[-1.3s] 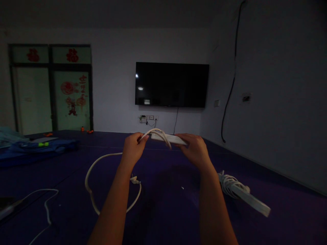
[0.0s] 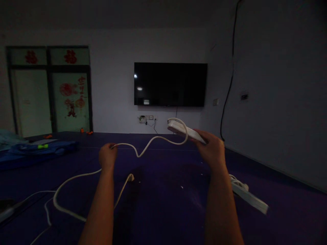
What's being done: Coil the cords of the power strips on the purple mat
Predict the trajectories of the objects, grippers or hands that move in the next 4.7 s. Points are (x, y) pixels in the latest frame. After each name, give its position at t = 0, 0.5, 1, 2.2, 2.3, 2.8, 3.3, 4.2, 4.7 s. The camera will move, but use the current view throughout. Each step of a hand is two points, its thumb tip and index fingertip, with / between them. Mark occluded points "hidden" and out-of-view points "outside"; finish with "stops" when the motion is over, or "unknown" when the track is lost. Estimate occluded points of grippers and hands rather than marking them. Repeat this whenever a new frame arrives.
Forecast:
white power strip with cord: (187, 131) (181, 135) (172, 134) (182, 128) (184, 127) (190, 127) (184, 131) (193, 130) (193, 130)
left hand: (118, 146)/(118, 147) (159, 144)/(156, 144) (176, 155)/(175, 156) (133, 136)/(133, 144) (136, 140)/(136, 147) (145, 151)/(144, 160) (149, 141)/(149, 134) (161, 144)/(164, 142) (161, 147)/(162, 151)
right hand: (194, 138)/(192, 131) (189, 139)/(186, 133) (181, 138)/(176, 131) (188, 134)/(187, 127) (190, 134)/(190, 127) (196, 134)/(197, 126) (193, 136)/(193, 129) (201, 132)/(201, 126) (201, 132)/(201, 126)

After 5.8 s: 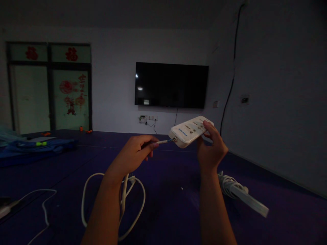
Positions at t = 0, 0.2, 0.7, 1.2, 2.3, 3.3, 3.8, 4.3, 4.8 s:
white power strip with cord: (192, 131) (190, 131) (190, 131) (175, 136) (160, 160) (183, 168) (189, 179) stops
left hand: (159, 145)/(161, 146) (158, 145)/(161, 146) (158, 145)/(161, 146) (150, 136)/(152, 138) (148, 142)/(149, 142) (138, 153)/(144, 146) (119, 142)/(119, 139) (144, 139)/(142, 139) (151, 144)/(152, 144)
right hand: (200, 134)/(204, 123) (199, 135)/(202, 124) (200, 135)/(200, 125) (181, 144)/(180, 136) (155, 162)/(156, 145) (175, 171)/(171, 158) (182, 186)/(173, 173) (168, 179)/(165, 162) (153, 144)/(152, 147)

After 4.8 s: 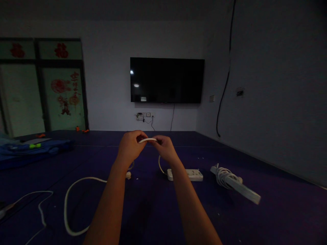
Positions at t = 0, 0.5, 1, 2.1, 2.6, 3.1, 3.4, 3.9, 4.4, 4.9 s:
left hand: (147, 140)/(148, 140) (132, 142)/(134, 143) (115, 118)/(118, 127) (114, 120)/(118, 122) (129, 125)/(131, 122) unknown
right hand: (148, 140)/(148, 143) (193, 127)/(189, 133) (169, 136)/(168, 137) (116, 188)/(108, 177) (134, 143)/(130, 152) (182, 127)/(180, 135) (184, 128)/(183, 133) (159, 130)/(154, 130) unknown

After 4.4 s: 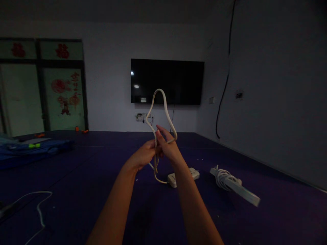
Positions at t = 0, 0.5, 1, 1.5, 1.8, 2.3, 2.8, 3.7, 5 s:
white power strip with cord: (184, 177) (183, 180) (173, 179) (173, 179) (173, 180) (175, 180) (182, 177) (176, 182) (170, 182)
left hand: (168, 147)/(166, 150) (138, 126)/(139, 128) (114, 117)/(116, 122) (123, 119)/(122, 123) (126, 122)/(124, 122) (98, 123)/(97, 121) (88, 135)/(85, 131) (118, 132)/(113, 139) (162, 152)/(166, 123)

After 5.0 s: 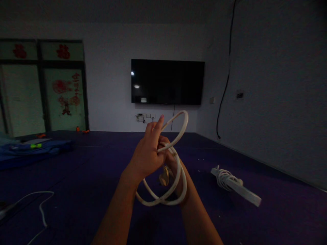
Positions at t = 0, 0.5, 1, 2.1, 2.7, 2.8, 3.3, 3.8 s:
white power strip with cord: (172, 182) (172, 184) (172, 184) (172, 190) (170, 186) (170, 186) (177, 185) (184, 183)
left hand: (164, 152)/(168, 123) (171, 161)/(180, 146) (171, 145)/(172, 145) (157, 152)/(157, 156) (158, 140)/(147, 140) (154, 137)/(143, 149) (155, 126)/(161, 142) (158, 151)/(159, 149)

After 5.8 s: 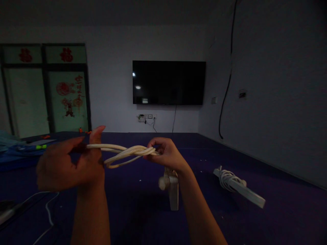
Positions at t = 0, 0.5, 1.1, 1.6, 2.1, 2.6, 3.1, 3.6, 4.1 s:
white power strip with cord: (174, 192) (177, 189) (168, 190) (156, 196) (158, 196) (165, 200) (166, 195) (170, 188) (182, 190)
left hand: (103, 131)/(89, 140) (130, 134)/(128, 140) (139, 128)/(134, 123) (151, 136)/(152, 131) (136, 129)/(137, 126) (117, 125)/(117, 120) (121, 124)/(120, 119) (149, 131)/(149, 125) (158, 141)/(158, 132)
right hand: (144, 159)/(147, 154) (153, 144)/(153, 142) (149, 136)/(136, 136) (142, 140)/(147, 115) (130, 157)/(133, 137) (126, 165)/(129, 152) (129, 163)/(134, 152) (140, 155)/(145, 147) (145, 150)/(150, 147)

